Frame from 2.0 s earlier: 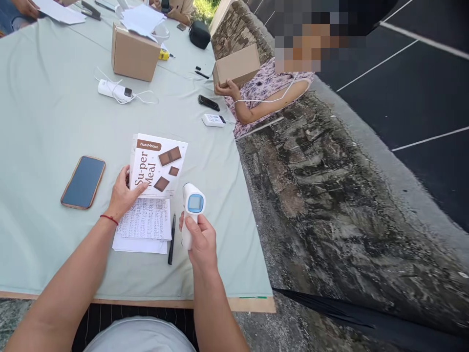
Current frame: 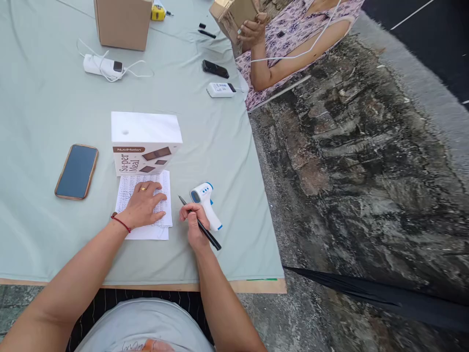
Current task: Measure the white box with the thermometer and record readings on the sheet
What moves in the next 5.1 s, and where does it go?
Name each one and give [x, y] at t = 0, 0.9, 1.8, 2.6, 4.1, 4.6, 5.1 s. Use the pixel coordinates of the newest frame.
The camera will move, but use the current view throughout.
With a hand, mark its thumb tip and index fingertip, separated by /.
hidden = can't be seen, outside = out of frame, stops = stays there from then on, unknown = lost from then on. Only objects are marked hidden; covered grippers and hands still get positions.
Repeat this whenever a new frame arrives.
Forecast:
white Super Meal box: [145, 145] [145, 145] [145, 145] [145, 145] [150, 143] [153, 151] [153, 151]
white and blue infrared thermometer: [206, 202] [206, 202] [206, 202] [206, 202] [204, 197] [162, 190] [162, 191]
black pen: [200, 223] [194, 224] [195, 224] [198, 225] [178, 224] stops
left hand: [163, 212]/[165, 202] [163, 211]/[165, 202] [164, 212]/[164, 201] [164, 212]/[165, 202] [137, 168]/[117, 145] [136, 166]/[125, 155] unknown
right hand: [186, 212]/[182, 208] [173, 212]/[172, 216] [174, 212]/[173, 216] [176, 212]/[175, 216] [198, 205]/[205, 198] [162, 198]/[159, 198] [163, 197]/[160, 197]

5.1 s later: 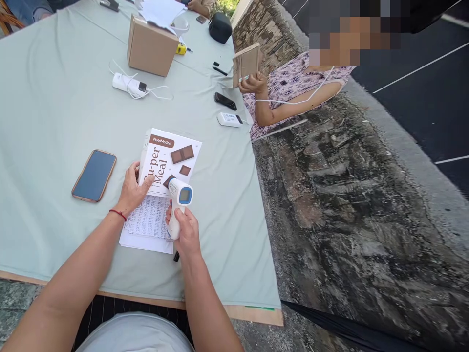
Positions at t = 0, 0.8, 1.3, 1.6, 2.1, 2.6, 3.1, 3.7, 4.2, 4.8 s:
white Super Meal box: [168, 163] [167, 163] [164, 154] [169, 156] [164, 154] stops
white and blue infrared thermometer: [178, 202] [227, 219] [217, 216] [213, 215] [216, 220] stops
black pen: [177, 254] [177, 254] [177, 254] [177, 254] [186, 238] [184, 248] [212, 242] [202, 238] stops
right hand: [175, 208]/[170, 208] [217, 224]/[212, 223] [206, 222]/[220, 217] [205, 220]/[215, 218] [194, 228]/[183, 219] [195, 242]/[189, 242] [185, 226]/[184, 224] [179, 226]/[177, 229] stops

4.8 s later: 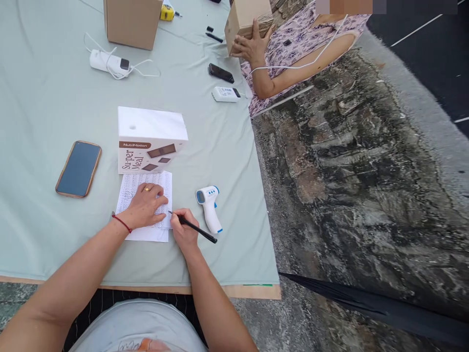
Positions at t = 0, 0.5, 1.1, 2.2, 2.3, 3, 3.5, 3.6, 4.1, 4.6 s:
white Super Meal box: [151, 141] [151, 141] [151, 141] [154, 142] [155, 142] [160, 153] [159, 153] [159, 153] [159, 152] [151, 143]
white and blue infrared thermometer: [209, 206] [209, 206] [209, 206] [207, 202] [208, 201] [166, 195] [167, 195] [166, 195] [168, 199] [205, 206]
black pen: [193, 227] [194, 227] [195, 227] [170, 245] stops
right hand: [174, 215]/[173, 218] [174, 216]/[173, 219] [176, 215]/[176, 219] [201, 211]/[212, 202] [202, 209]/[211, 203] [169, 199]/[162, 202] [169, 199]/[162, 199] [169, 199]/[162, 199] [169, 203]/[165, 200] [203, 211]/[197, 210]

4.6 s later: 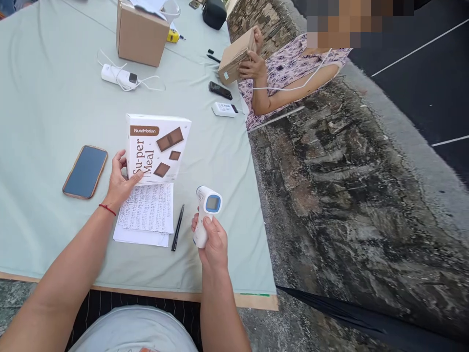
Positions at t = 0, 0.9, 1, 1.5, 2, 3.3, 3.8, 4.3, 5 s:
black pen: [177, 228] [177, 228] [177, 228] [180, 230] [194, 236] [194, 231] stops
left hand: [143, 173]/[126, 151] [139, 171]/[124, 151] [139, 173]/[124, 156] [164, 215]/[167, 207] [164, 220]/[166, 208] stops
right hand: [204, 216]/[198, 216] [192, 216]/[194, 213] [182, 218]/[186, 213] [181, 220]/[177, 212] [183, 222]/[183, 215] [173, 222]/[170, 222] stops

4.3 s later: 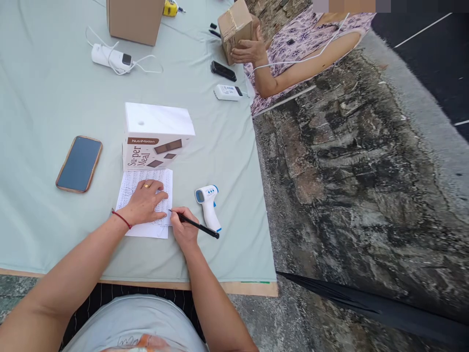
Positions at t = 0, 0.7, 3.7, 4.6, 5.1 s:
white and blue infrared thermometer: [208, 205] [208, 205] [182, 196] [208, 202] [210, 207]
black pen: [195, 224] [195, 224] [175, 230] [175, 230] [181, 226]
left hand: [162, 211]/[164, 200] [162, 212]/[165, 200] [148, 171]/[130, 146] [137, 162]/[122, 139] [156, 187]/[161, 181]
right hand: [173, 214]/[171, 214] [174, 214]/[171, 214] [175, 200]/[175, 197] [201, 207]/[211, 202] [179, 211]/[182, 203]

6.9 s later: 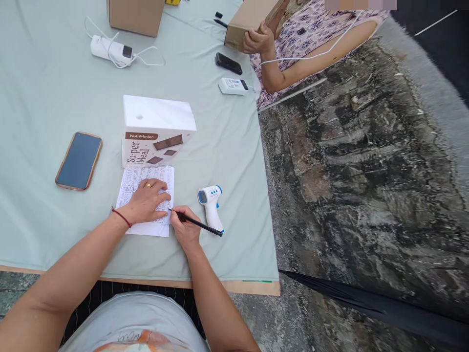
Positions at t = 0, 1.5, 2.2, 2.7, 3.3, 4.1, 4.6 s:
white Super Meal box: [157, 131] [157, 131] [157, 131] [156, 134] [165, 146] stops
white and blue infrared thermometer: [212, 205] [212, 205] [212, 205] [210, 201] [176, 192] [172, 190] [170, 192]
black pen: [196, 222] [197, 222] [183, 227] [160, 242] stops
left hand: [164, 210]/[167, 202] [164, 211]/[167, 202] [148, 176]/[141, 170] [142, 164]/[120, 133] [146, 162]/[131, 145] [147, 162]/[134, 146] [150, 166]/[133, 145]
right hand: [173, 213]/[171, 213] [175, 213]/[173, 214] [189, 210]/[183, 197] [202, 212]/[216, 203] [175, 203]/[171, 200] [170, 195]/[167, 195] [168, 199]/[166, 201]

